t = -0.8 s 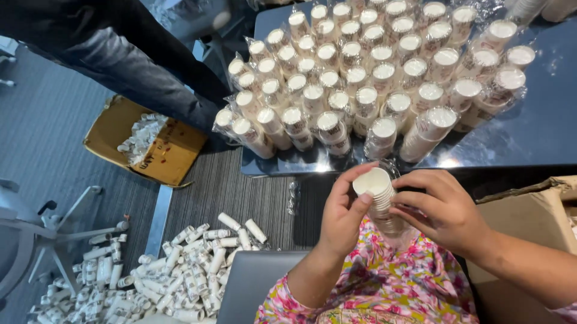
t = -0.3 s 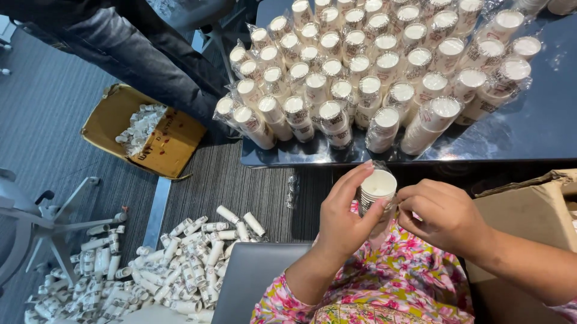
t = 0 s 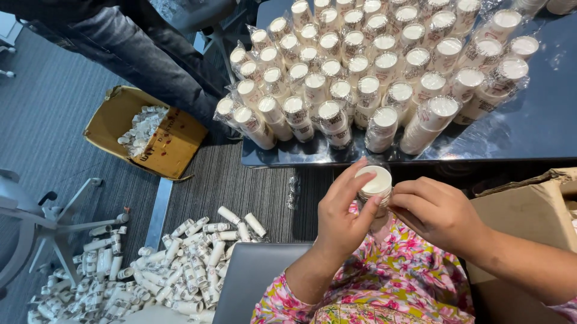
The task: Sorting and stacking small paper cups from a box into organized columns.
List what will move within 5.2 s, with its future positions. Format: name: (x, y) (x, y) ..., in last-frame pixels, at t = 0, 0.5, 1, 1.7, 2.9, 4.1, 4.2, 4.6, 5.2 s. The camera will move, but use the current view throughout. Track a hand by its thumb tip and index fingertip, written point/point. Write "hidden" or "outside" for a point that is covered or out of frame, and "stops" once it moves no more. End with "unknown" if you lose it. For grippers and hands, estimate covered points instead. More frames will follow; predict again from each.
stack of paper cups in clear plastic sleeve: (374, 193) (380, 207) (366, 187) (376, 196) (376, 193) (384, 196) (387, 200) (384, 199) (372, 203)
left hand: (378, 198)/(367, 171) (391, 216)/(379, 171) (384, 209)/(363, 175) (393, 223)/(370, 181) (381, 220)/(363, 181) (389, 218)/(384, 176) (390, 218)/(388, 178) (392, 220)/(381, 175) (379, 222)/(391, 196)
right hand: (391, 214)/(394, 200) (398, 212)/(401, 198) (389, 198)/(389, 189) (399, 218)/(384, 198) (394, 224)/(384, 211) (396, 220)/(389, 208) (398, 222)/(394, 208) (400, 218)/(396, 206) (417, 229)/(399, 209)

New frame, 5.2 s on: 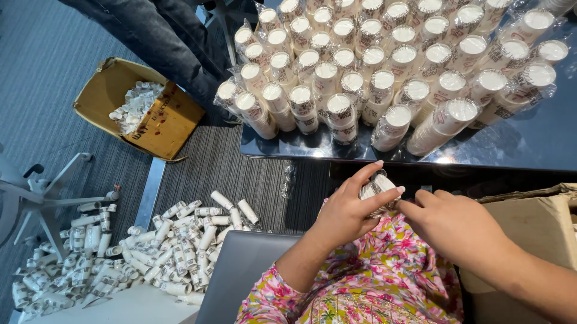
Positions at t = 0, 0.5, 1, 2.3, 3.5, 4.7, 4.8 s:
stack of paper cups in clear plastic sleeve: (379, 196) (388, 203) (385, 215) (396, 200) (442, 202) (278, 139) (284, 135)
left hand: (384, 215)/(402, 191) (394, 223)/(389, 193) (379, 205)/(382, 193) (414, 220)/(392, 215) (442, 188)/(424, 149) (292, 146)/(253, 135) (297, 144)/(267, 124)
right hand: (421, 226)/(404, 204) (418, 208)/(418, 195) (405, 217)/(406, 206) (402, 236)/(412, 232) (461, 167)/(489, 136) (398, 188)/(387, 178) (395, 191)/(384, 182)

